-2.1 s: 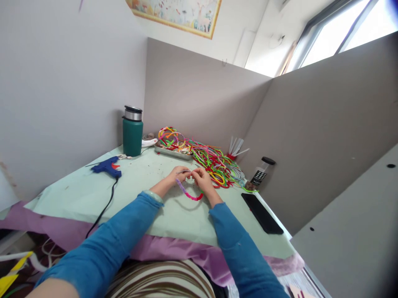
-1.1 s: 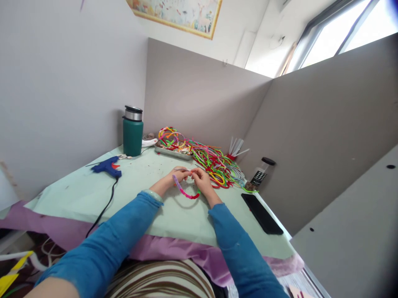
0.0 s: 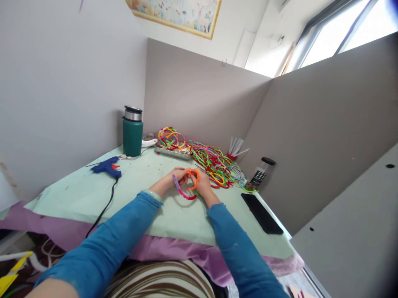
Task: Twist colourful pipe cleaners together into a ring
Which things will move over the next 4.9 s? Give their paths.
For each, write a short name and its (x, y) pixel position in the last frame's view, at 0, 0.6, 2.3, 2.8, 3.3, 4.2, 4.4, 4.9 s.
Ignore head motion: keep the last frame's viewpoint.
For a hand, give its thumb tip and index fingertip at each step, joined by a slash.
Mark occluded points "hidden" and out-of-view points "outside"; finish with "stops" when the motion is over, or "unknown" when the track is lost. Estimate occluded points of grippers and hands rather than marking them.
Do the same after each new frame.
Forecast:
left hand: (193, 168)/(189, 178) (192, 170)/(189, 176) (189, 176)/(191, 176) unknown

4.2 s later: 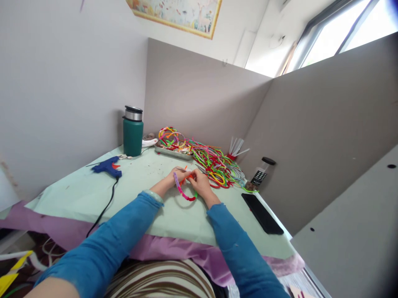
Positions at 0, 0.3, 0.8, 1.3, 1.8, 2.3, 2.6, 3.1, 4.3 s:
right hand: (189, 178)/(190, 176) (188, 177)/(190, 176) (190, 176)/(190, 176) (192, 174)/(192, 178) (194, 174)/(194, 178) (195, 171)/(195, 180) (196, 170)/(197, 180) (196, 170)/(195, 180) (191, 178)/(189, 180)

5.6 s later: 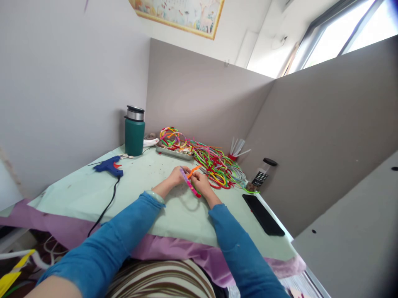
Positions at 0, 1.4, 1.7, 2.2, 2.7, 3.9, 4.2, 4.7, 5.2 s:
left hand: (192, 177)/(192, 176) (190, 176)/(189, 177) (191, 175)/(188, 179) (191, 176)/(186, 182) (191, 174)/(188, 179) (193, 172)/(190, 177) (192, 175)/(193, 176) (191, 175)/(192, 176) (192, 173)/(189, 177)

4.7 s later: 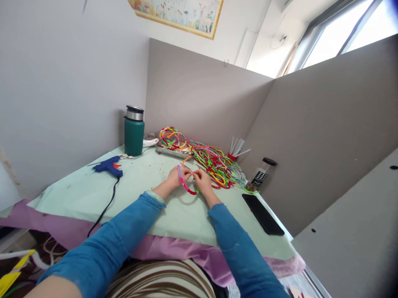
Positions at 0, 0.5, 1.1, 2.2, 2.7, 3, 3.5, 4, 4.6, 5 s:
multicoloured pipe cleaner ring: (188, 181) (187, 183) (187, 182) (189, 181) (189, 180) (189, 180) (190, 179) (192, 177) (196, 174) (196, 175)
left hand: (191, 175)/(192, 176) (192, 173)/(189, 177) (194, 172)/(192, 177) (193, 171)/(190, 175) (192, 172)/(194, 173) (188, 170)/(195, 169) (187, 170)/(189, 170) (188, 168)/(190, 166) (187, 167)/(186, 168) (185, 168)/(186, 167)

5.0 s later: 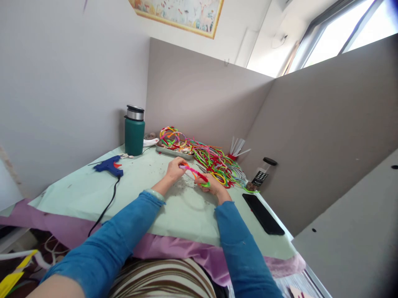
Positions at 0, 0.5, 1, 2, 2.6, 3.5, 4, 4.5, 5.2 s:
multicoloured pipe cleaner ring: (197, 175) (199, 170) (192, 179) (185, 182) (190, 178) (191, 192) (190, 195) (188, 190) (188, 190)
left hand: (185, 167)/(187, 166) (192, 163)/(187, 156) (192, 172)/(190, 177) (195, 169)/(192, 174) (198, 174)/(194, 176) (196, 175)/(193, 178) (197, 180)/(195, 182) (193, 173)/(189, 177) (194, 174)/(189, 176)
right hand: (195, 181)/(197, 181) (197, 176)/(199, 178) (192, 175)/(192, 179) (195, 172)/(195, 175) (195, 171)/(196, 172) (196, 173)/(197, 176) (196, 173)/(199, 178) (193, 175)/(193, 178) (195, 175)/(193, 174)

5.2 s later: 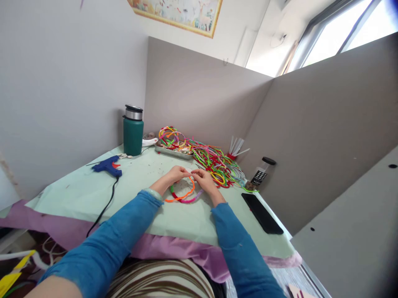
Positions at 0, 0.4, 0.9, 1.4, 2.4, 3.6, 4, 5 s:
right hand: (194, 175)/(191, 174) (194, 175)/(192, 176) (194, 174)/(192, 178) (195, 176)/(192, 174) (195, 172)/(192, 173) (195, 173)/(195, 176) (192, 176)/(191, 179) (205, 166)/(200, 171)

